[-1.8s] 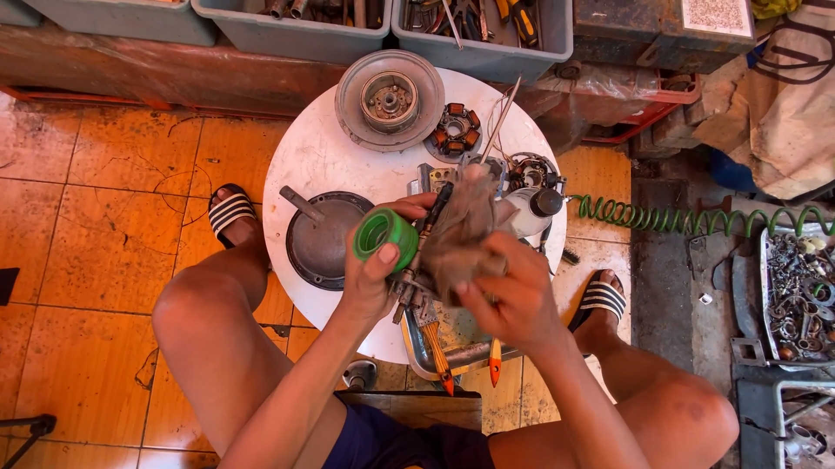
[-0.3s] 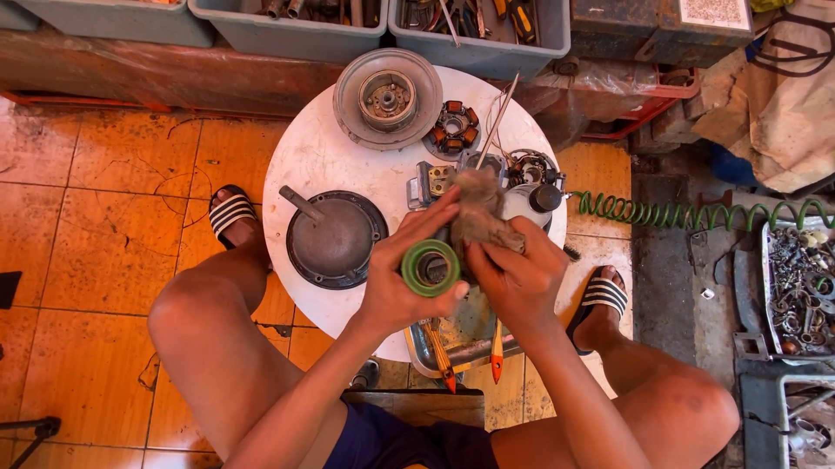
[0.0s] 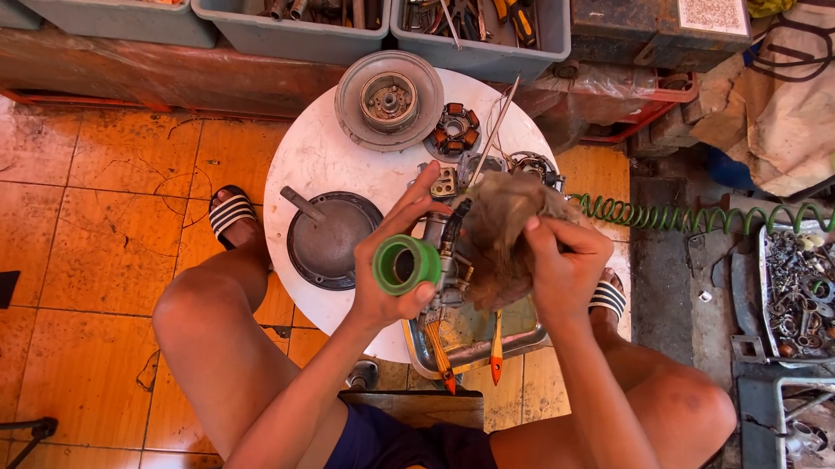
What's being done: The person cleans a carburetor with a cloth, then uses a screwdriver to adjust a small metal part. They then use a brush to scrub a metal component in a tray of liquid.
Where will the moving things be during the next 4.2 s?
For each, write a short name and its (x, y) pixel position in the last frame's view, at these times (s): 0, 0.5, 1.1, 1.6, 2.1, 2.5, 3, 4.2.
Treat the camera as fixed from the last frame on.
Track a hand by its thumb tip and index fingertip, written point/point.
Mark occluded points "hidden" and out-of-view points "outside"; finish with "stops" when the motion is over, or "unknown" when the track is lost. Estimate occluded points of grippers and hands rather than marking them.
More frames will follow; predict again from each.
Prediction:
carburetor with green collar: (425, 264) (418, 261) (406, 258) (394, 254) (379, 256) (385, 242) (399, 246) (375, 243)
dirty brown cloth: (506, 234) (470, 242) (464, 243) (485, 261) (448, 271) (449, 249) (462, 242) (456, 238)
left hand: (443, 288)/(436, 194) (431, 288)/(431, 203) (397, 272)/(401, 194) (339, 258)/(370, 178) (326, 228)/(370, 206) (329, 218)/(366, 200) (349, 221)/(377, 209) (345, 205)/(382, 191)
right hand: (530, 224)/(526, 243) (465, 248)/(463, 266) (460, 243)/(465, 266) (498, 276)/(504, 261) (445, 295)/(447, 290) (440, 268)/(449, 288) (451, 240)/(457, 263) (458, 213)/(460, 210)

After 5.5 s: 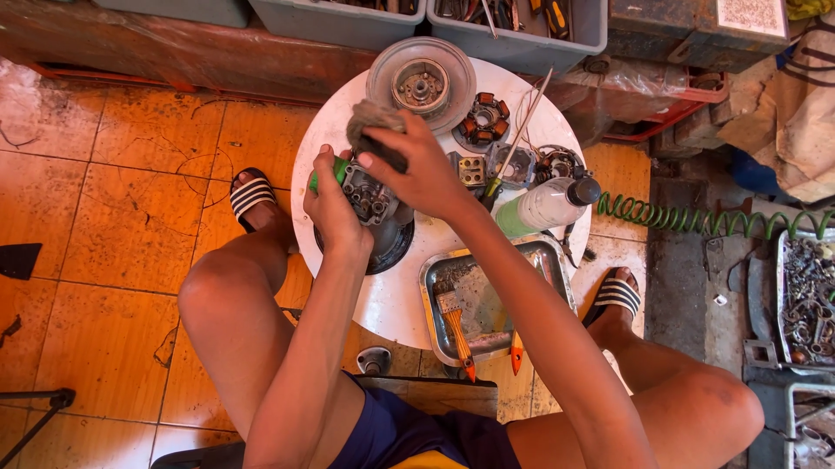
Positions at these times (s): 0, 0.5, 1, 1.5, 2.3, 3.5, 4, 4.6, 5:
carburetor with green collar: (361, 193) (400, 210) (511, 222) (449, 210) (455, 222) (352, 215) stops
dirty brown cloth: (374, 130) (466, 156) stops
air blow gun on green coiled hose: hidden hidden hidden hidden hidden (493, 145) (493, 145) (493, 145) (479, 161)
left hand: (325, 143)/(342, 154) (369, 155)/(379, 177) (481, 220)/(459, 194) (451, 210)/(426, 198) (447, 224)/(421, 204) (534, 308)/(518, 265) (541, 212)/(509, 205) (487, 220)/(462, 217) (483, 221)/(460, 223)
right hand: (359, 162)/(362, 133) (378, 274)/(395, 166) (472, 246)/(485, 201) (450, 232)/(458, 212) (450, 252)/(455, 228) (516, 293)/(516, 276) (529, 223)/(525, 200) (468, 189)/(464, 154) (461, 186)/(462, 171)

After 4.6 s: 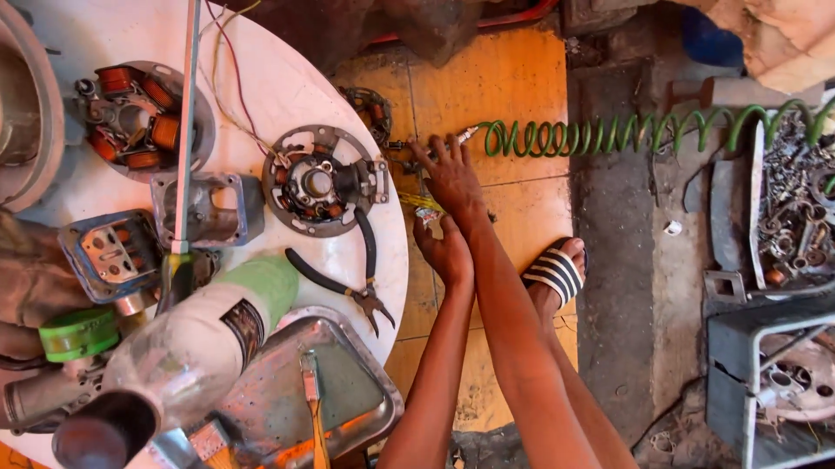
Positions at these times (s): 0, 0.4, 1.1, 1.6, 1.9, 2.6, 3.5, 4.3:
carburetor with green collar: (72, 367) (72, 367) (72, 367) (72, 367) (72, 367) (354, 218) (458, 242) (447, 205)
air blow gun on green coiled hose: (437, 147) (420, 164) (477, 251) (540, 285) (516, 275) (464, 267) (565, 325) (544, 313)
left hand: (450, 219)/(424, 216) (446, 221)/(423, 222) (514, 250)/(503, 263) (533, 337)/(529, 321) (400, 215)/(359, 187) (387, 224)/(361, 214) (386, 219)/(420, 225) (403, 210)/(400, 214)
right hand: (429, 182)/(419, 144) (420, 181)/(419, 164) (492, 271)/(478, 231) (540, 299)/(530, 273) (518, 280)/(509, 269) (469, 273)/(467, 261) (528, 326)/(522, 316) (512, 320)/(515, 321)

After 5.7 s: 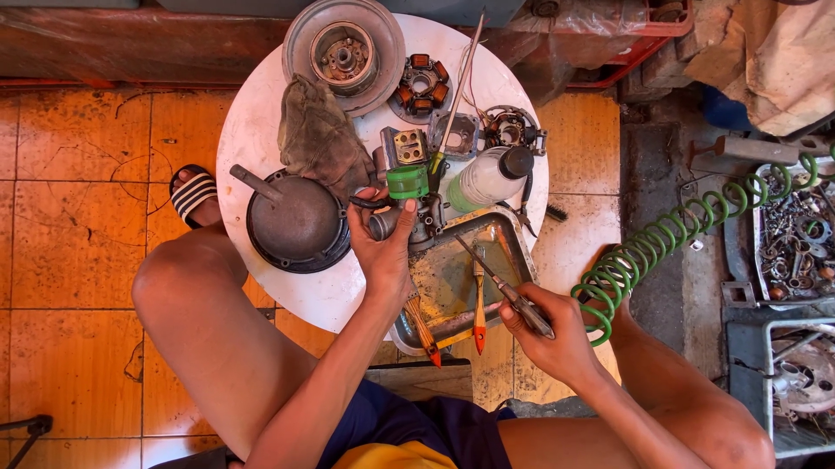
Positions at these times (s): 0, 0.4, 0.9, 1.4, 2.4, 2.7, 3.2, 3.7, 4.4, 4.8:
carburetor with green collar: (407, 208) (415, 214) (407, 206) (410, 214) (408, 203) (405, 199) (393, 200) (376, 198) (366, 202) (353, 198)
air blow gun on green coiled hose: (524, 309) (527, 311) (531, 311) (526, 312) (515, 315) (512, 317) (514, 312) (528, 300) (494, 296) (546, 302)
left hand: (411, 203)/(371, 191) (397, 196)/(394, 205) (377, 190)/(386, 208) (377, 188)/(405, 191) (382, 191)/(405, 190) (372, 189)/(399, 189) (391, 186)/(371, 193) (395, 196)/(363, 177) (380, 194)/(338, 174) (362, 188)/(323, 169)
right hand: (503, 301)/(503, 309) (503, 302)/(502, 312) (507, 305)/(510, 314) (505, 302)/(502, 312) (494, 309)/(494, 315) (488, 312)/(492, 321) (492, 307)/(492, 309) (503, 298)/(504, 297) (473, 294)/(472, 295) (511, 302)/(515, 292)

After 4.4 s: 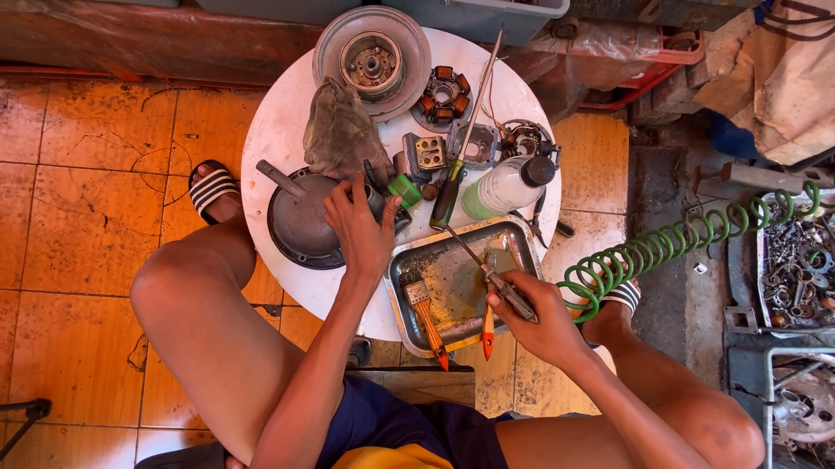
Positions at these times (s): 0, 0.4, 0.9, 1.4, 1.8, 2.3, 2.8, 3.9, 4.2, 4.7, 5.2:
air blow gun on green coiled hose: (510, 294) (563, 299) (659, 122) (510, 81) (503, 80) (515, 62) (471, 79) (483, 79) (494, 73) (514, 66) (481, 56)
long screwdriver with black and green handle: (467, 137) (467, 137) (467, 137) (467, 137) (476, 122) (466, 119) (459, 117) (458, 123) (459, 122) (458, 125) (452, 123)
left hand: (403, 194)/(364, 173) (389, 185)/(354, 166) (510, 113)/(503, 91) (513, 90)/(506, 103) (483, 69)/(483, 71) (470, 106)/(466, 110) (462, 95)/(463, 99) (466, 104)/(456, 97) (466, 110)/(453, 92) (466, 112)/(454, 95) (457, 103)/(451, 92)
right hand: (490, 292)/(488, 292) (529, 297)/(532, 289) (621, 142)/(638, 112) (499, 122)/(507, 76) (498, 100)/(500, 66) (517, 78)/(521, 47) (471, 88)/(472, 68) (472, 106)/(477, 61) (482, 96)/(488, 55) (509, 90)/(519, 56) (489, 78)/(482, 52)

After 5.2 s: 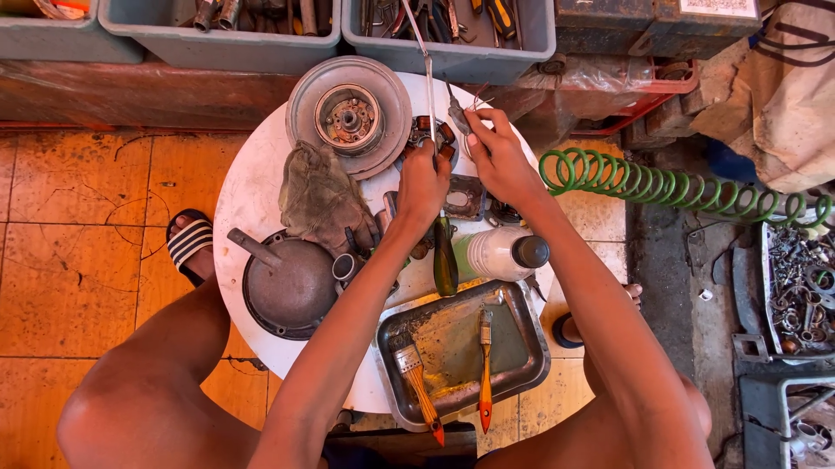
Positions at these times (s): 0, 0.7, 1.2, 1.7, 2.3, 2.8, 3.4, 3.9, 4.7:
air blow gun on green coiled hose: (461, 119) (467, 136) (416, 122) (388, 143) (390, 143) (391, 142) (394, 158) stops
long screwdriver with black and green handle: (436, 179) (453, 164) (447, 160) (430, 174) (432, 186) (435, 186) (436, 195) stops
rectangular metal tray: (462, 353) (462, 353) (462, 353) (462, 353) (462, 353) (462, 353) (462, 353) (462, 353) (438, 364)
left hand: (441, 157)/(434, 144) (456, 151)/(453, 139) (456, 146)/(443, 130) (434, 151)/(424, 140) (438, 163)/(420, 154) (436, 162)/(419, 150) (430, 221)/(411, 195) (394, 393)/(375, 368) (361, 379)/(353, 343)
right hand: (471, 139)/(463, 112) (465, 154)/(460, 124) (448, 152)/(434, 129) (436, 164)/(432, 179) (439, 174)/(430, 156) (442, 172)/(435, 151) (472, 158)/(464, 139) (559, 306)/(556, 303) (518, 365)/(528, 372)

